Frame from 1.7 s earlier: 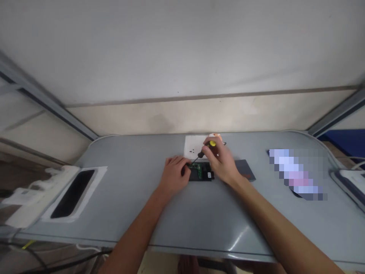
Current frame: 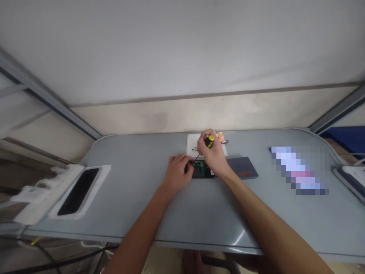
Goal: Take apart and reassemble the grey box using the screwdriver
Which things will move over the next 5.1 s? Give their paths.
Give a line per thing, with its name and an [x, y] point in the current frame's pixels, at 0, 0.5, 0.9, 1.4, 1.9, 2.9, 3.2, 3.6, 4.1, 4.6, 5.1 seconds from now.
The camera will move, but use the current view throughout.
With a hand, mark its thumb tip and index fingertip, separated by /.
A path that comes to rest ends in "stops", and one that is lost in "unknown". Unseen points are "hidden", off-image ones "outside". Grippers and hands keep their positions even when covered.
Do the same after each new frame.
right hand: [200, 136]/[202, 138] [209, 130]/[201, 136] [207, 130]/[201, 135] [209, 129]/[199, 135] [209, 129]/[199, 137] [209, 130]/[204, 137] [215, 126]/[204, 133] [208, 130]/[205, 139] [208, 129]/[207, 136] [211, 128]/[206, 137] [214, 126]/[205, 135]

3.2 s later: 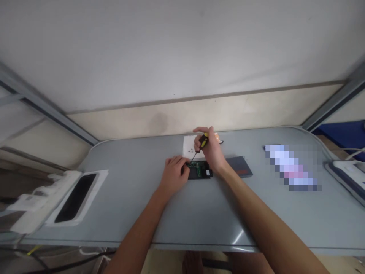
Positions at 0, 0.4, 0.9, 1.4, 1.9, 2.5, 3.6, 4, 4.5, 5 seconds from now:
right hand: [208, 128]/[198, 135] [201, 132]/[199, 140] [201, 131]/[201, 138] [204, 130]/[200, 139] [206, 128]/[199, 137] [208, 128]/[199, 134] [198, 134]/[203, 138] [202, 131]/[205, 139] [204, 130]/[204, 139] [201, 133]/[205, 138]

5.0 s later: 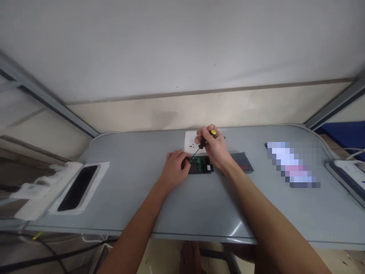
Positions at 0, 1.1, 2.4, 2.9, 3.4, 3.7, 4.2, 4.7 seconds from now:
black and yellow screwdriver: [202, 145] [200, 144] [233, 155] [235, 162] [228, 165] [225, 169] [216, 169] [213, 167]
grey box cover: [241, 162] [241, 162] [231, 165] [228, 166] [218, 167] [216, 168] [207, 169] [203, 168]
left hand: [185, 161]/[191, 160] [186, 162]/[192, 160] [192, 169]/[194, 155] [192, 178]/[195, 157] [194, 179]/[197, 157] [195, 179]/[197, 157] [198, 181]/[198, 155] [199, 182]/[198, 158]
right hand: [203, 128]/[207, 133] [212, 122]/[202, 130] [229, 164]/[223, 151] [230, 169]/[224, 161] [222, 174]/[216, 162] [220, 179]/[213, 165] [211, 179]/[205, 165] [208, 173]/[202, 162]

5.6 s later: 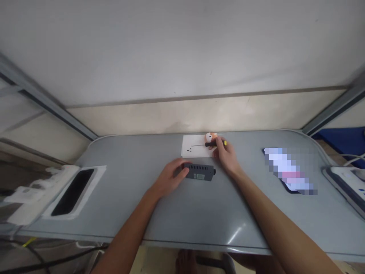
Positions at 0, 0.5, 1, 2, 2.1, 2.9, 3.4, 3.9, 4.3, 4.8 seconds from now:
black and yellow screwdriver: [209, 145] [214, 143] [212, 151] [232, 149] [232, 149] [231, 151] [231, 150] [232, 149] [218, 144] [209, 147]
left hand: [189, 168]/[192, 167] [193, 170]/[191, 163] [189, 170]/[187, 160] [204, 168]/[206, 165] [209, 168]/[211, 165] [207, 170]/[210, 166] [207, 169]/[211, 168] [205, 169]/[211, 170] [199, 167]/[206, 164] [181, 156]/[186, 156]
right hand: [217, 137]/[211, 143] [226, 134]/[218, 140] [220, 140]/[216, 147] [242, 135]/[239, 142] [241, 135]/[238, 142] [239, 137]/[236, 143] [239, 137]/[236, 144] [240, 135]/[237, 142] [229, 136]/[223, 141] [217, 138]/[212, 145]

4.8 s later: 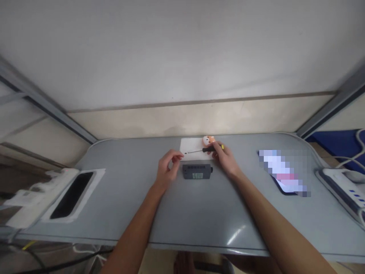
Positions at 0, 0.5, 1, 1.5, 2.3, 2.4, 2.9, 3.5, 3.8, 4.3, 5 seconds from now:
black and yellow screwdriver: [206, 150] [207, 157] [207, 156] [207, 156] [208, 155] [212, 152] [204, 150] [207, 150] [213, 146] [217, 144] [218, 144]
grey box cover: [197, 168] [198, 168] [197, 168] [198, 168] [197, 168] [197, 167] [197, 168] [197, 168] [197, 168] [199, 167] [202, 174]
left hand: [178, 159]/[183, 159] [182, 166]/[183, 163] [182, 168]/[186, 163] [181, 168]/[185, 162] [186, 172]/[188, 163] [186, 172]/[187, 163] [174, 158]/[177, 156] [180, 161]/[186, 155] [188, 164]/[190, 160] [195, 165]/[195, 162] [197, 168]/[198, 167]
right hand: [214, 142]/[209, 148] [214, 145]/[211, 152] [215, 145]/[212, 151] [214, 145]/[211, 151] [216, 144]/[213, 149] [220, 142]/[217, 147] [211, 143]/[207, 149] [216, 141]/[210, 148] [223, 138]/[216, 144] [229, 136]/[222, 142] [230, 135]/[223, 141]

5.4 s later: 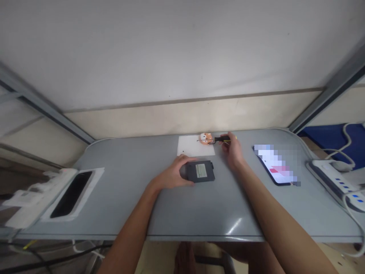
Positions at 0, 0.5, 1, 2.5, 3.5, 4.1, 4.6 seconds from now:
black and yellow screwdriver: [217, 139] [218, 138] [218, 140] [210, 148] [201, 147] [217, 143] [225, 145]
grey box base with circuit board: [201, 171] [199, 169] [198, 165] stops
grey box cover: [200, 170] [199, 167] [198, 163] stops
left hand: [195, 186]/[199, 160] [190, 165]/[192, 163] [185, 155]/[187, 165] [181, 161]/[187, 160] [182, 161]/[187, 160] [182, 161]/[186, 159] [185, 161]/[189, 159]
right hand: [229, 131]/[222, 137] [230, 130]/[224, 136] [228, 133]/[224, 137] [217, 138]/[214, 143] [205, 141]/[203, 146] [228, 131]/[224, 140] [231, 134]/[231, 139]

